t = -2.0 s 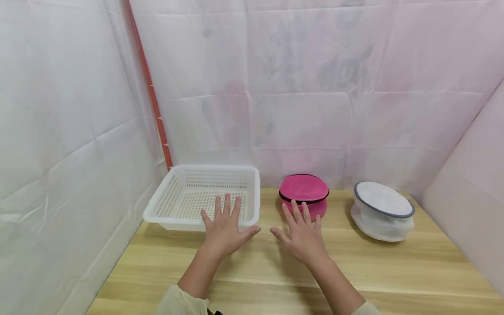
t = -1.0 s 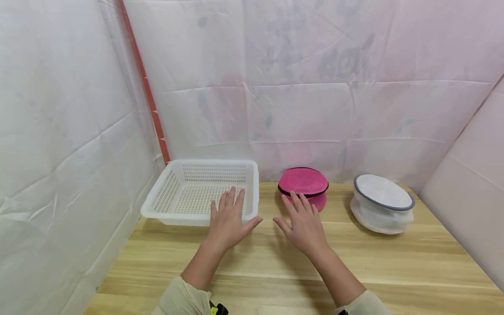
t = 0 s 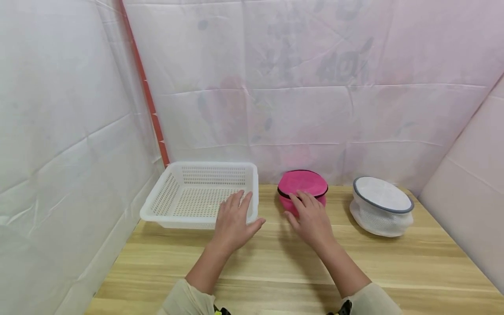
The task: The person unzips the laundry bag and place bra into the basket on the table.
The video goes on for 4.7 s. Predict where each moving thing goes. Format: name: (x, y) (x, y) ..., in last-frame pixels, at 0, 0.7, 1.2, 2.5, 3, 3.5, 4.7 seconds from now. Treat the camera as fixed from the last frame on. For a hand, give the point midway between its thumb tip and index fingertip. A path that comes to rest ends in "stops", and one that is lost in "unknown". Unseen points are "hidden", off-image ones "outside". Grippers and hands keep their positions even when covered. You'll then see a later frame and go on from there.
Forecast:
pink mesh laundry bag: (302, 192) (302, 192) (302, 192) (301, 193) (301, 193) (301, 193) (294, 204)
left hand: (265, 208) (282, 207) (296, 204) (303, 199) (302, 198) (303, 199) (301, 213)
right hand: (297, 207) (305, 203) (306, 202) (309, 201) (309, 201) (308, 201) (309, 215)

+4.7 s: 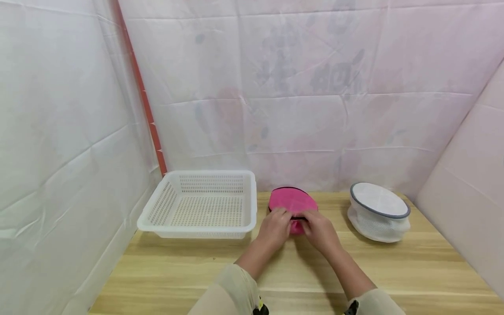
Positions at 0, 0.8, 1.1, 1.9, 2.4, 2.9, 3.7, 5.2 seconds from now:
pink mesh laundry bag: (293, 210) (291, 216) (286, 218) (283, 219) (286, 221) (288, 222) (289, 226) (291, 231)
left hand: (300, 220) (294, 221) (290, 220) (287, 214) (292, 216) (291, 216) (294, 216) (295, 216)
right hand: (308, 221) (309, 221) (298, 222) (302, 215) (296, 218) (306, 216) (297, 217) (300, 216)

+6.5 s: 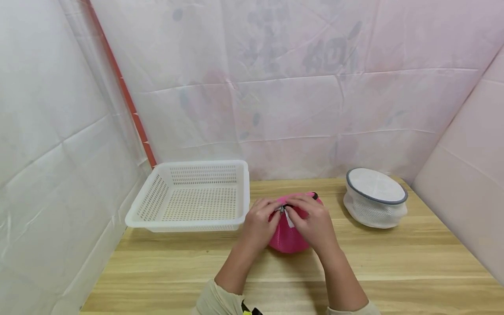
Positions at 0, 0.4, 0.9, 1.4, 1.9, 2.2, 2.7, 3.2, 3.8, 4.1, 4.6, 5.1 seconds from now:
left hand: (291, 208) (290, 209) (291, 211) (288, 213) (290, 213) (291, 214) (285, 211) (279, 209) (282, 211) (290, 211) stops

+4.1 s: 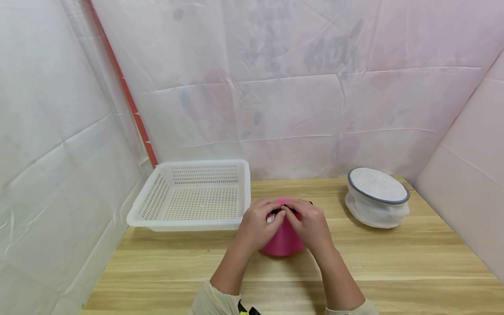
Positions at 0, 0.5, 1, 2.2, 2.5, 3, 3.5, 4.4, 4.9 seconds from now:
left hand: (292, 211) (289, 212) (288, 212) (279, 205) (288, 210) (287, 212) (286, 212) (277, 208) (288, 213)

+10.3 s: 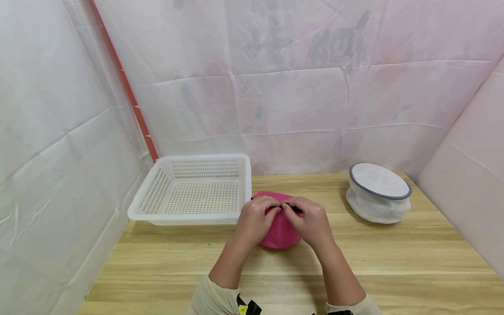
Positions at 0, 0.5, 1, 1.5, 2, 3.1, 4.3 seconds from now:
right hand: (293, 209) (301, 204) (300, 205) (296, 206) (292, 209) (303, 206) (291, 207)

